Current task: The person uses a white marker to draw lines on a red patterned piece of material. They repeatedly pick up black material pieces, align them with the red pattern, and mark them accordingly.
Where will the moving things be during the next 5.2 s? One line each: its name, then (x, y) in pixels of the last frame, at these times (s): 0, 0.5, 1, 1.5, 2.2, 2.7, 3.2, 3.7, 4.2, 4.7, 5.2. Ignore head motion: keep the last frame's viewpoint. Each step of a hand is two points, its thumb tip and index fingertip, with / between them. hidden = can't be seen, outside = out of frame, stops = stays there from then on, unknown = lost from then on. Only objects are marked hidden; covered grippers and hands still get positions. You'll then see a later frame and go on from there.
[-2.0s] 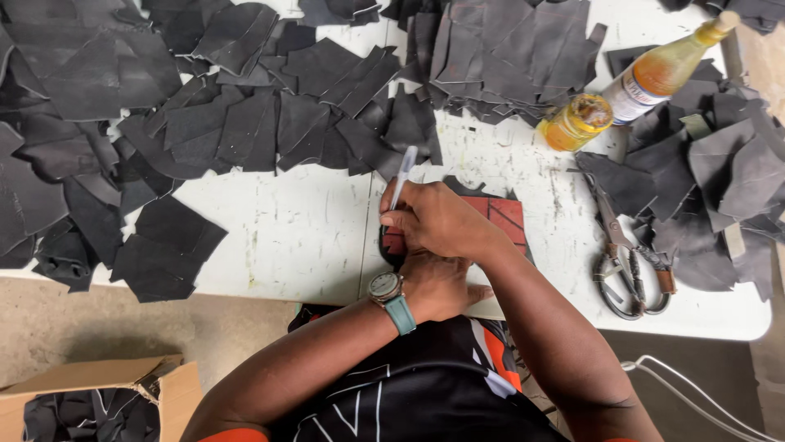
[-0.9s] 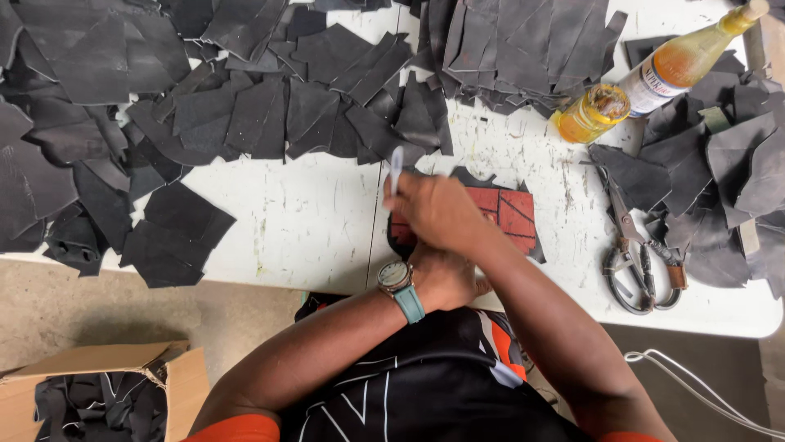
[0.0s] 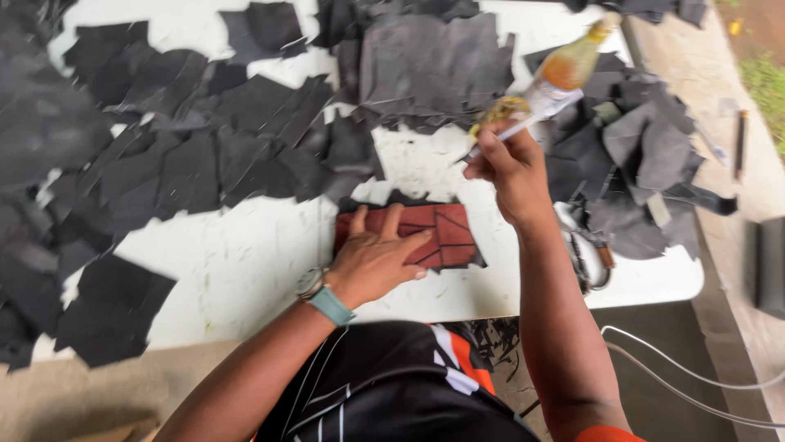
white marker pen: (503, 135) (521, 211) (479, 237) (735, 241) (735, 237) (714, 235) (458, 228) (481, 222) (480, 223) (485, 225) (492, 224)
red patterned template: (407, 236) (407, 236) (432, 239) (639, 156) (656, 150) (618, 159) (384, 228) (380, 210) (387, 213) stops
black leather patchwork piece: (407, 238) (407, 238) (407, 238) (407, 238) (426, 243) (440, 234) (386, 242) (383, 221) (389, 221) stops
left hand: (421, 275)/(424, 234) (421, 270)/(433, 223) (427, 195)/(431, 170) (432, 220)/(431, 229) (430, 232)/(471, 202) (386, 203)/(391, 184) (337, 233)/(342, 201) (320, 210)/(329, 195) (271, 191)/(334, 196) (332, 218)/(341, 202) (331, 218)/(338, 194)
right hand: (485, 134)/(482, 136) (532, 200)/(521, 183) (491, 244)/(487, 211) (710, 194)/(714, 201) (716, 193)/(707, 203) (679, 184)/(690, 182) (439, 222)/(459, 195) (442, 219)/(443, 206) (449, 212)/(452, 188) stops

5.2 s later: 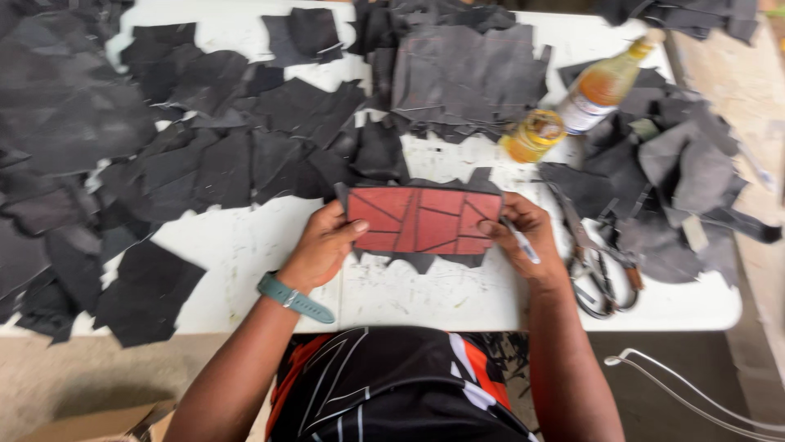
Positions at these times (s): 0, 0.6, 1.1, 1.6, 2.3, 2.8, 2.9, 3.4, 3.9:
white marker pen: (520, 241) (526, 233) (525, 236) (521, 235) (579, 242) (675, 273) (687, 281) (595, 236) (527, 229)
red patterned template: (423, 221) (421, 218) (425, 221) (426, 219) (471, 208) (586, 217) (605, 213) (468, 218) (422, 222)
black leather patchwork piece: (421, 228) (418, 224) (421, 226) (423, 226) (383, 182) (444, 223) (444, 223) (430, 238) (427, 218)
left hand: (365, 225)/(374, 202) (364, 222)/(372, 201) (366, 226)/(373, 206) (318, 190)/(372, 200) (357, 174)/(369, 160) (414, 171)/(407, 159) (379, 194)/(361, 196) (361, 197)/(374, 194) (381, 216)/(381, 185)
right hand: (482, 227)/(485, 205) (489, 223)/(486, 206) (486, 221)/(488, 209) (486, 219)/(487, 206) (535, 214)/(534, 213) (651, 232)/(654, 207) (667, 234)/(676, 207) (543, 219)/(538, 210) (481, 225)/(487, 214)

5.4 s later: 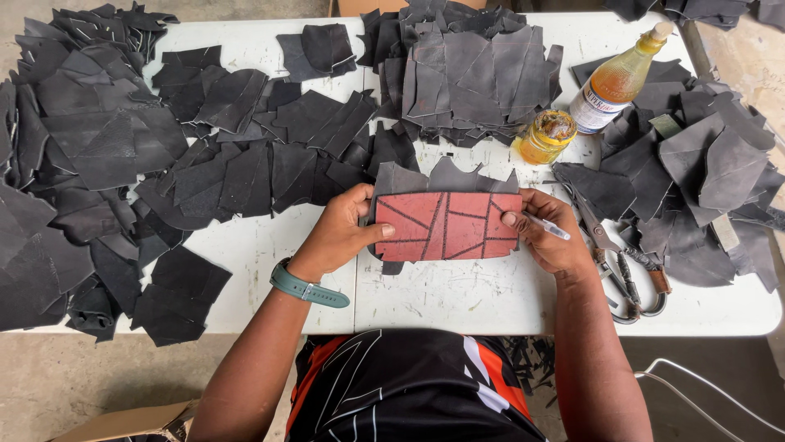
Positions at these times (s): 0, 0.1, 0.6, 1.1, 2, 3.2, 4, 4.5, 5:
white marker pen: (547, 226) (547, 225) (550, 230) (545, 230) (543, 231) (533, 228) (527, 229) (521, 230) (520, 228)
left hand: (393, 229)/(394, 199) (392, 224)/(394, 201) (387, 216)/(383, 212) (381, 214)/(383, 206) (378, 218)/(379, 193) (383, 222)/(381, 196) stops
right hand: (507, 218)/(504, 201) (505, 218)/(507, 205) (507, 218)/(511, 213) (501, 216)/(509, 216) (497, 219)/(505, 215) (491, 224)/(496, 212) (488, 223)/(494, 213) (487, 220)/(496, 208) (487, 219)/(496, 206)

